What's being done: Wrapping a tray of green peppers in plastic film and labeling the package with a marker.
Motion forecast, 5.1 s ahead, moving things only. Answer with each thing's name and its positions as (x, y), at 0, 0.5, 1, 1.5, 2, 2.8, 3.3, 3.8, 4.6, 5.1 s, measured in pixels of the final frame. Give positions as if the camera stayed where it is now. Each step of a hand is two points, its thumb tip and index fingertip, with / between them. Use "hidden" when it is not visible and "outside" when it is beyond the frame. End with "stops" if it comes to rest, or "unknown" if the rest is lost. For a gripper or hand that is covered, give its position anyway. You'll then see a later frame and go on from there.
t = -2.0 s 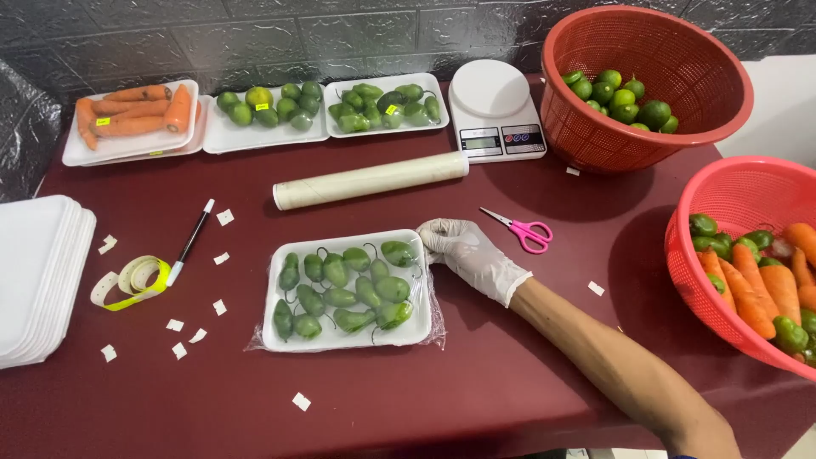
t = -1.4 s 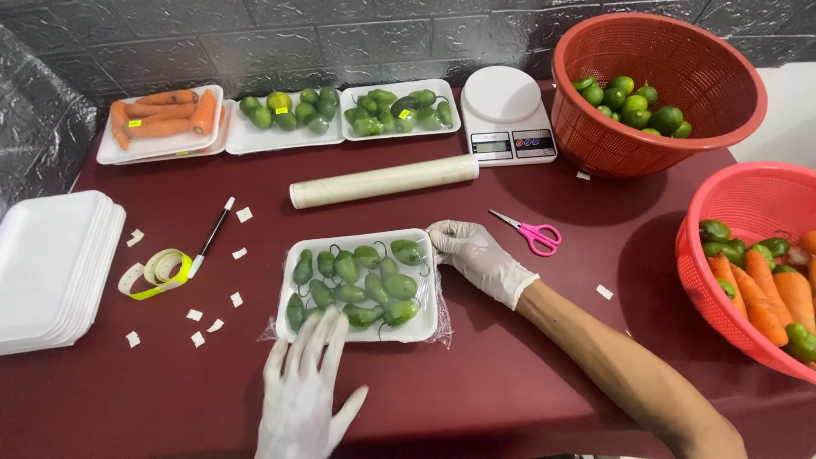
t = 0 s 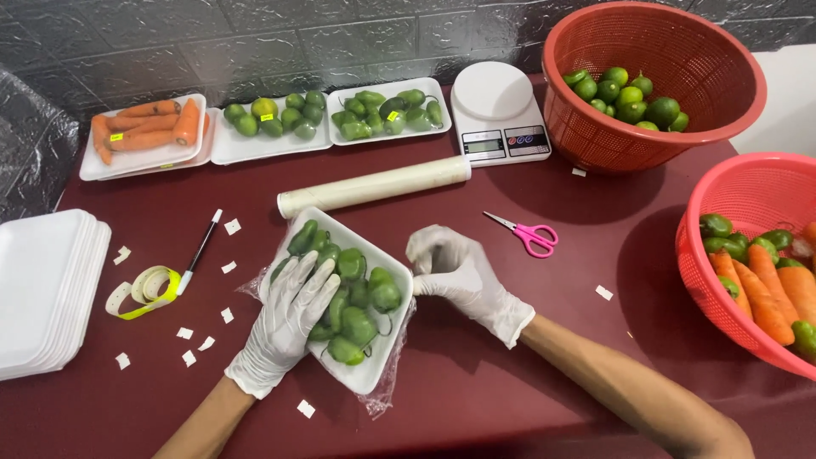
film-wrapped white tray of green peppers: (339, 298) (323, 278) (328, 280) (338, 286) (346, 301) (348, 309) (349, 301) (324, 277) (347, 290) (349, 295)
left hand: (330, 312)/(338, 277) (310, 284)/(331, 256) (340, 318)/(320, 255) (344, 323)/(331, 257) (343, 346)/(345, 272) (339, 343)/(346, 275) (337, 341)/(344, 271) (338, 317)/(318, 250) (353, 310)/(341, 260) (346, 348)/(347, 269)
right hand: (406, 293)/(413, 263) (413, 253)/(398, 232) (408, 247)/(388, 239) (398, 273)/(395, 255) (394, 299)/(405, 226) (413, 297)/(406, 278) (402, 314)/(404, 277) (394, 278)/(383, 281) (373, 303)/(393, 291) (382, 315)/(386, 273)

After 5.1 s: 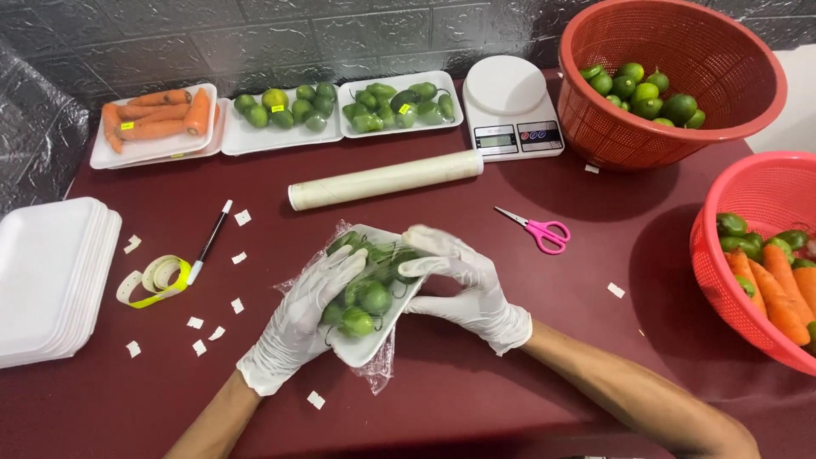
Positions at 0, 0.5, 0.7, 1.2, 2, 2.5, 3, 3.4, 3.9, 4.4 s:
film-wrapped white tray of green peppers: (365, 288) (365, 290) (364, 292) (353, 283) (381, 257) (396, 238) (404, 238) (406, 236) (389, 237) (405, 258)
left hand: (362, 340)/(363, 261) (363, 314)/(365, 263) (365, 310)/(364, 265) (344, 297)/(350, 251) (364, 280)/(377, 238) (377, 269)/(377, 222) (388, 271)/(386, 224) (394, 271)/(392, 228) (374, 272)/(374, 221) (389, 288)/(397, 239)
right hand: (397, 308)/(402, 266) (412, 296)/(413, 266) (415, 298)/(415, 269) (405, 286)/(409, 258) (426, 268)/(433, 238) (433, 242)/(461, 215) (441, 240)/(456, 244) (439, 241)/(446, 244) (454, 236)/(463, 219) (445, 275)/(447, 220)

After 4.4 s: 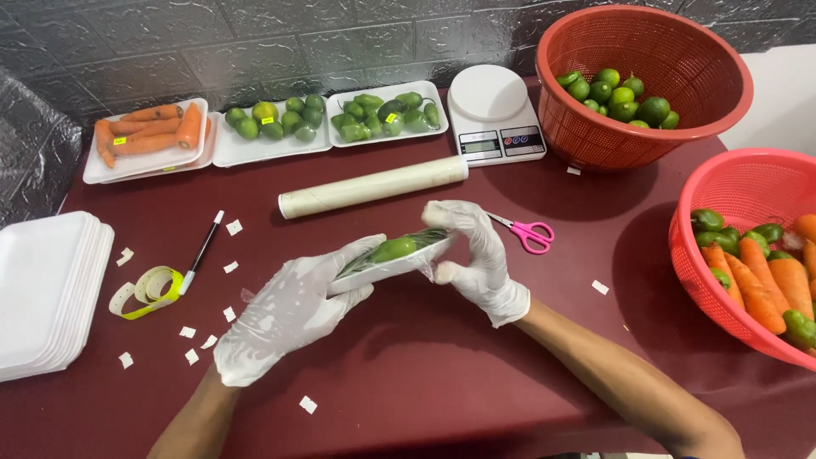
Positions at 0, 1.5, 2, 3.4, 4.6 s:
film-wrapped white tray of green peppers: (390, 259) (388, 259) (387, 260) (363, 272) (364, 262)
right hand: (429, 274)/(430, 221) (419, 265)/(448, 243) (425, 281)/(417, 234) (397, 292)/(395, 273) (419, 278)/(414, 257)

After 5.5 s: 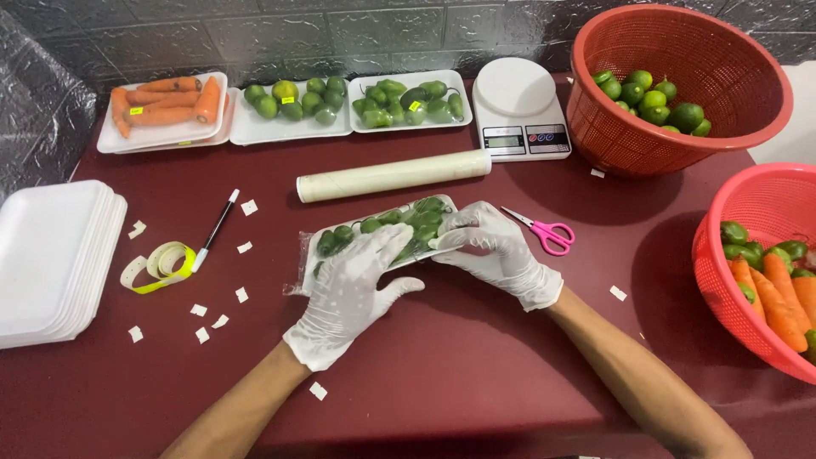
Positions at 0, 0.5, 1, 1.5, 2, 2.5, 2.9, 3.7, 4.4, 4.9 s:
film-wrapped white tray of green peppers: (380, 242) (380, 244) (378, 245) (379, 244) (384, 244) (376, 244) (379, 244) (397, 233) (401, 242) (408, 239)
left hand: (420, 279)/(410, 229) (404, 259)/(395, 256) (406, 259)/(405, 245) (403, 265)/(404, 261) (411, 257)/(406, 262) (402, 254)/(398, 252) (405, 256)/(400, 257) (388, 254)/(392, 245) (380, 276)/(398, 259) (410, 265)/(408, 268)
right hand: (433, 249)/(439, 246) (429, 253)/(435, 244) (426, 254)/(433, 245) (424, 257)/(429, 249) (429, 252)/(431, 242) (424, 255)/(424, 240) (419, 258)/(421, 247) (433, 257)/(429, 227) (428, 252)/(424, 243) (432, 251)/(425, 241)

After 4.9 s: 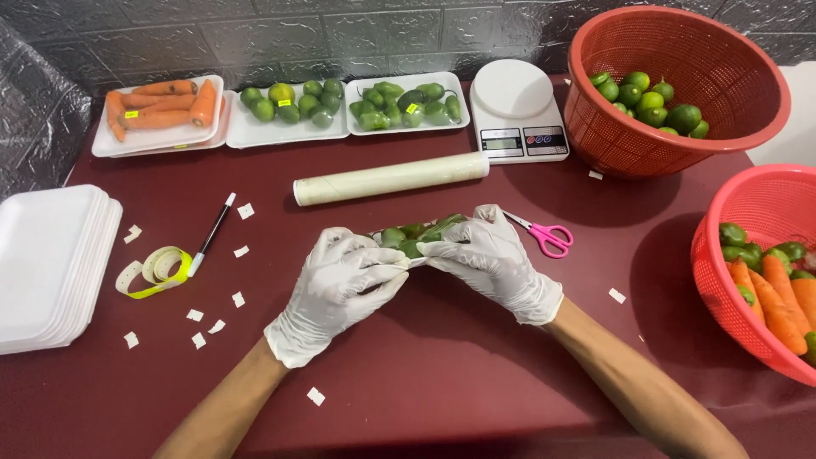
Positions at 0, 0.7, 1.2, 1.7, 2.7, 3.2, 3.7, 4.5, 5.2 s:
film-wrapped white tray of green peppers: (405, 245) (408, 247) (407, 240) (413, 242) (423, 240) (423, 239) (423, 240) (435, 245) (446, 246)
left hand: (408, 271)/(406, 274) (406, 264)/(377, 273) (403, 277)/(394, 234) (398, 262)/(397, 267) (405, 259)/(414, 255) (408, 264)/(417, 263) (401, 269)/(395, 239) (384, 292)/(391, 291) (404, 275)/(418, 259)
right hand: (430, 256)/(423, 247) (410, 268)/(411, 258) (424, 246)/(423, 240) (412, 261)/(412, 252) (424, 258)/(433, 248) (422, 259)/(425, 250) (430, 255)/(430, 248) (417, 274)/(419, 267) (428, 271)/(435, 263)

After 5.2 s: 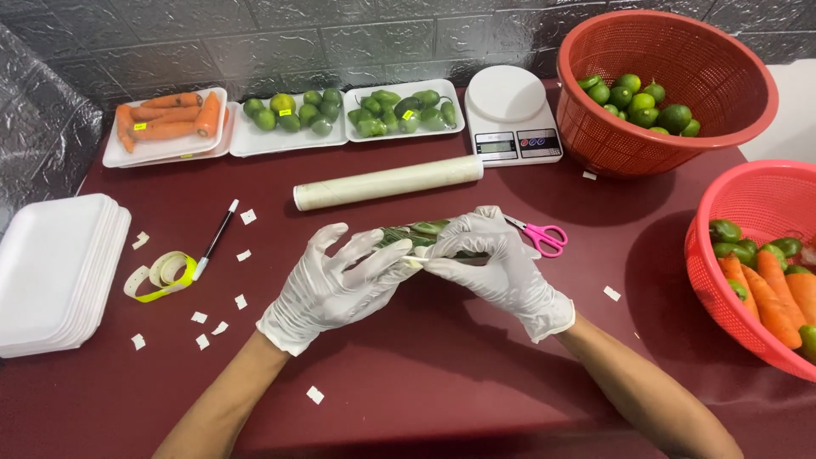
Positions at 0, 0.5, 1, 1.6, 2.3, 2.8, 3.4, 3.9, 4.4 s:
film-wrapped white tray of green peppers: (436, 245) (433, 244) (427, 245) (429, 241) (446, 231) (454, 219) stops
left hand: (396, 274)/(408, 258) (423, 277)/(389, 242) (413, 263)/(385, 248) (420, 249)/(416, 213) (445, 214)/(449, 211) (457, 246)/(467, 222) (444, 226)/(448, 200) (474, 210)/(473, 203) (457, 243)/(467, 226)
right hand: (419, 270)/(425, 262) (418, 268)/(426, 265) (419, 268)/(419, 259) (442, 257)/(451, 244) (460, 226)/(462, 218) (477, 213)/(478, 211) (486, 205)/(491, 199) (473, 220)/(482, 209) (477, 213)/(484, 205)

